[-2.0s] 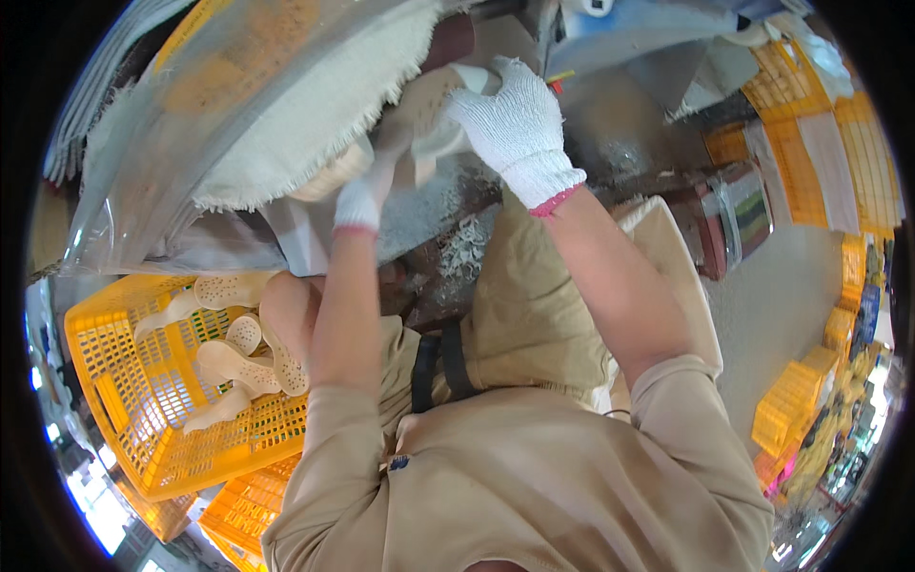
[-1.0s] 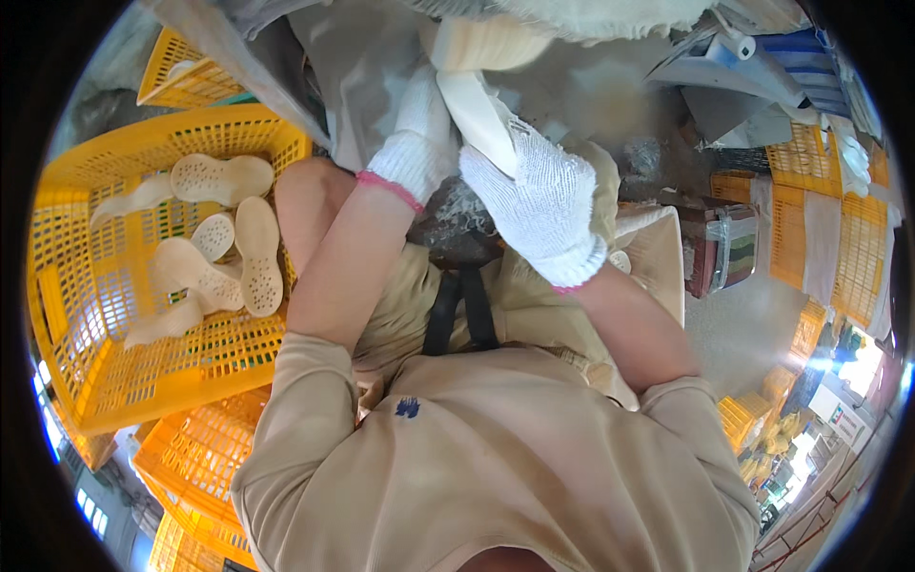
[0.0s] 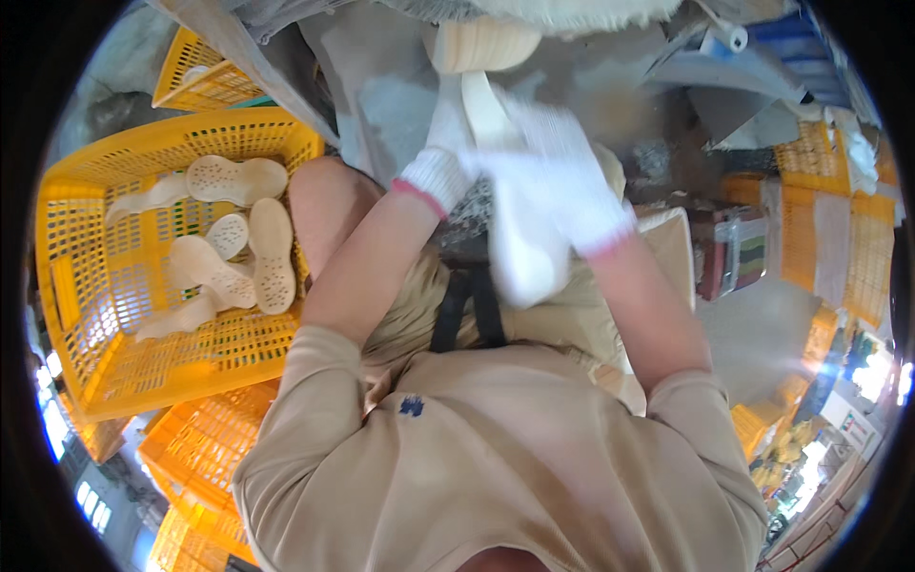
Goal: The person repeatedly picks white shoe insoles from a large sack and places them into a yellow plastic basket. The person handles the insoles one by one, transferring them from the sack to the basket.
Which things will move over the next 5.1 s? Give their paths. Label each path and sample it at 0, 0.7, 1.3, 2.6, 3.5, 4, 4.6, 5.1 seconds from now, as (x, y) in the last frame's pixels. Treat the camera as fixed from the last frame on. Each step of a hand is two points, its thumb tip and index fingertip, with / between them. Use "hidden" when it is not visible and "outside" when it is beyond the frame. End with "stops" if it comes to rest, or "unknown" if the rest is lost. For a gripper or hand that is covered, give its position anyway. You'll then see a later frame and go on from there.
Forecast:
white shoe insole: (512, 193) (487, 145) (490, 159) (595, 169) hidden hidden hidden hidden
white shoe insole: hidden hidden hidden hidden (415, 309) (550, 199) (515, 94) (569, 56)
white shoe insole: (272, 255) (272, 255) (272, 255) (272, 255) (369, 252) (281, 255) stops
left hand: (463, 72)/(497, 80) (437, 61)/(484, 66) (423, 76)/(458, 69) (470, 123)/(490, 140) (293, 292)/(298, 295) (516, 156)/(522, 139) (498, 104)/(488, 77) (535, 30)/(537, 37)
right hand: (467, 159)/(469, 126) (457, 205)/(495, 148) (444, 134)/(469, 97) (623, 229)/(624, 216) (445, 323)/(405, 206) (584, 280)/(655, 186) (566, 50)/(567, 41) (586, 85)/(629, 56)

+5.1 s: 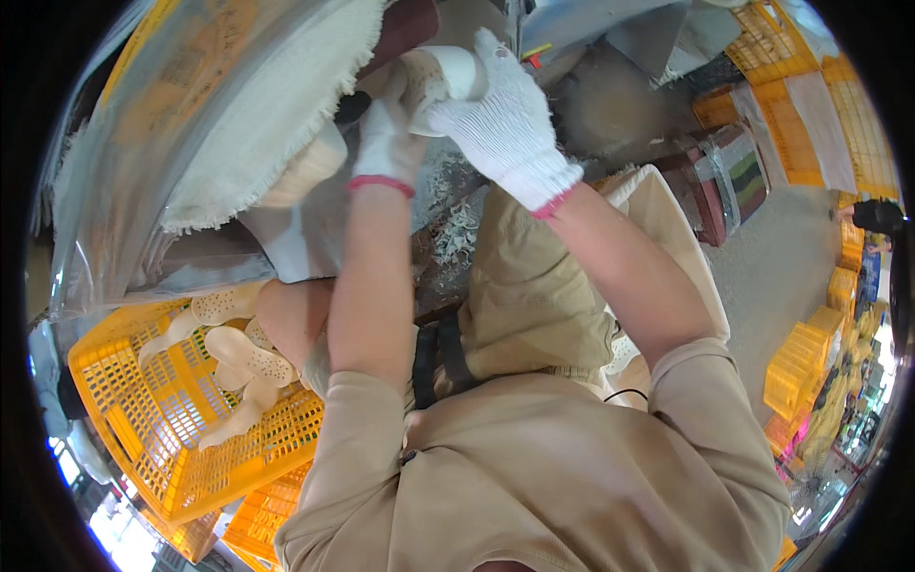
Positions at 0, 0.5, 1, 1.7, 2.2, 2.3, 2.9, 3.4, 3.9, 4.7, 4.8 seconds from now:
white shoe insole: (436, 83) (467, 132) (383, 175) (392, 213) (368, 178) (367, 186) (402, 245) (399, 203) (500, 186) hidden hidden
white shoe insole: (249, 356) (249, 356) (249, 356) (249, 356) (249, 356) (249, 356) (249, 356) (249, 356) (249, 356) (483, 289) (512, 201)
left hand: (398, 73)/(410, 75) (437, 105)/(447, 99) (346, 150)/(373, 137) (331, 139)/(374, 128) (311, 153)/(347, 133) (312, 154)/(351, 138) (327, 167)/(357, 144) (324, 149)/(368, 127) (360, 194)/(393, 196) (380, 309)/(345, 265) (429, 198)/(401, 167)
right hand: (452, 112)/(488, 50) (501, 193)/(469, 151) (376, 222)/(385, 199) (326, 239)/(340, 216) (348, 256)/(363, 196) (338, 259)/(352, 201) (337, 229)/(326, 191) (426, 271)/(432, 245) (541, 226)/(542, 203) (491, 259)/(483, 202) (558, 242)/(572, 180)

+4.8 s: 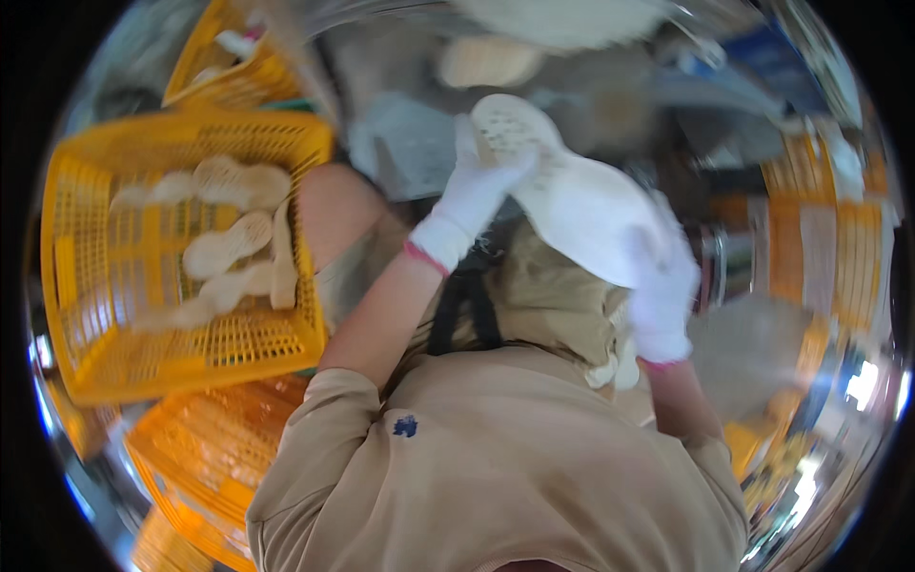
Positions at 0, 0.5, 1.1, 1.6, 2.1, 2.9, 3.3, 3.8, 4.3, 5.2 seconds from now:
white shoe insole: (572, 197) (514, 86) (559, 84) (571, 119) (489, 121) (498, 194) (472, 120) (478, 184) (494, 147) hidden
white shoe insole: (283, 257) (283, 257) (283, 257) (283, 257) (283, 257) (283, 257) (283, 257) (283, 257) (283, 257) (268, 248)
left hand: (540, 153)/(511, 122) (501, 57)/(495, 57) (535, 46)/(551, 57) (556, 85)/(558, 89) (437, 77)/(471, 79) (462, 78)/(490, 87) (435, 66)/(462, 75) (433, 86)/(468, 90) (438, 89)/(465, 90) (264, 194)/(249, 202)
right hand: (633, 230)/(650, 194) (576, 82)/(579, 70) (582, 108)/(633, 81) (589, 180)/(586, 148) (486, 149)/(498, 140) (464, 234)/(470, 182) (445, 158)/(472, 122) (450, 152)/(475, 118) (474, 191)/(492, 160) (657, 321)/(660, 314)

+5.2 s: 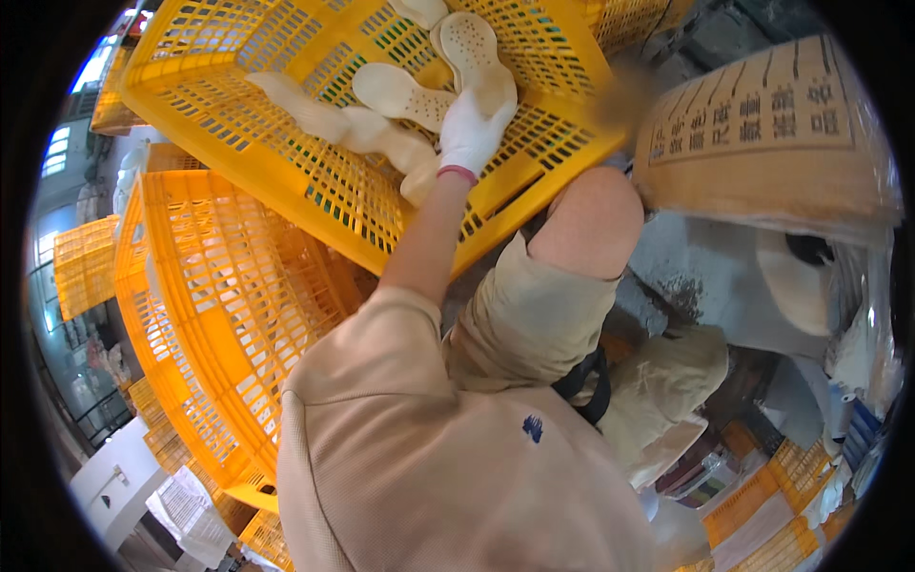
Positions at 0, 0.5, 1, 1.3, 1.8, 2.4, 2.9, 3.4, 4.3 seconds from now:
white shoe insole: (455, 143) (579, 326) (748, 389) (726, 285) (779, 298) (725, 321) (725, 274) (719, 312) (729, 275)
left hand: (509, 106)/(484, 93) (608, 249)/(600, 170) (765, 308)/(763, 300) (717, 269)/(706, 241) (767, 277)/(748, 270) (751, 251)/(758, 290) (720, 208)/(729, 227) (750, 200)/(750, 200) (717, 205)/(732, 212)
right hand: (639, 475)/(644, 472) (651, 395)/(676, 350) (732, 421)/(754, 414) (781, 297)/(780, 290) (780, 317)/(786, 326) (699, 359)/(725, 332) (721, 291)/(733, 293) (719, 306)/(717, 261) (725, 283)/(732, 279)

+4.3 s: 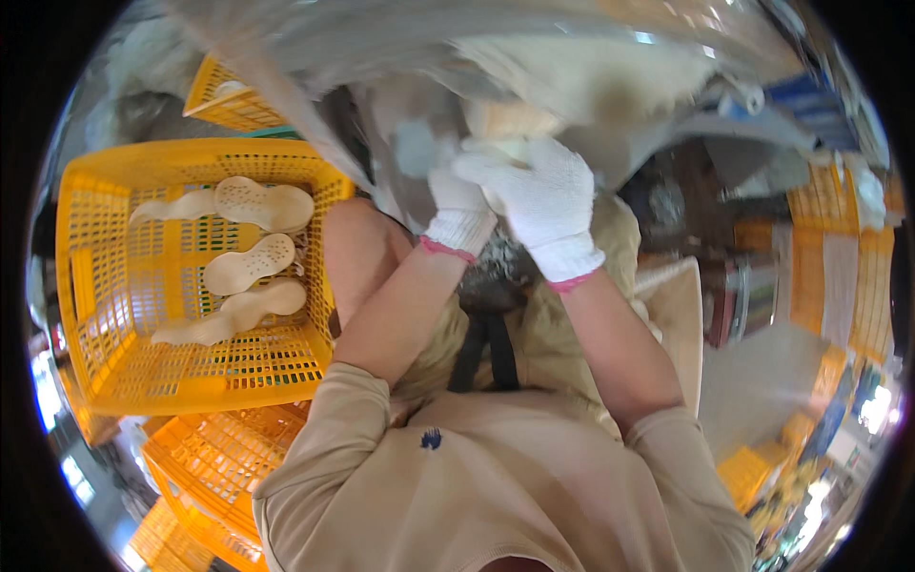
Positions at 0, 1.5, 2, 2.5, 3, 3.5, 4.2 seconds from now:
white shoe insole: (493, 160) (652, 251) hidden hidden hidden hidden hidden
white shoe insole: (249, 265) (249, 265) (261, 251) (448, 310) (646, 193) (626, 167) (592, 165)
left hand: (439, 125)/(461, 112) (451, 204)/(449, 197) (217, 246)/(220, 250) (484, 341)/(462, 269) (595, 112)/(611, 113) (572, 128)/(578, 126) (584, 136)/(582, 131)
right hand: (466, 181)/(489, 163) (625, 292)/(621, 274) (685, 297)/(691, 285) (562, 276)/(572, 225) (659, 233)/(680, 197) (632, 183)/(655, 147) (591, 219)/(609, 177)

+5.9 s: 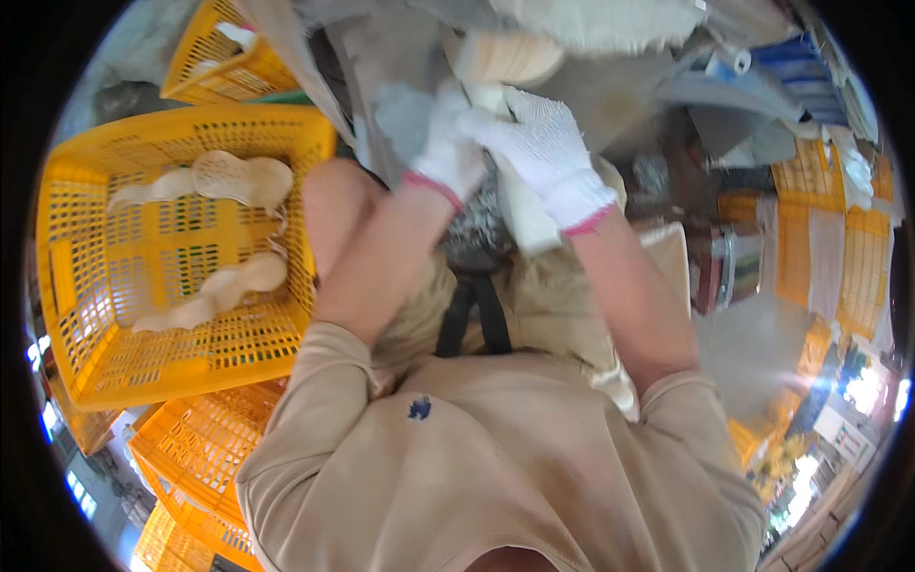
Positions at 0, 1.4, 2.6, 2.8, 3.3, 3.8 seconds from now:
white shoe insole: (515, 179) (479, 131) (506, 155) (522, 188) (546, 177) (623, 220)
left hand: (489, 86)/(500, 87) (419, 62)/(460, 74) (429, 79)/(438, 78) (473, 80)/(471, 82) (471, 74)/(506, 66) (588, 200)/(624, 216)
right hand: (472, 143)/(483, 130) (449, 171)/(489, 130) (460, 150)/(477, 144) (520, 202)/(526, 181) (563, 222)/(569, 202) (610, 253)/(614, 220)

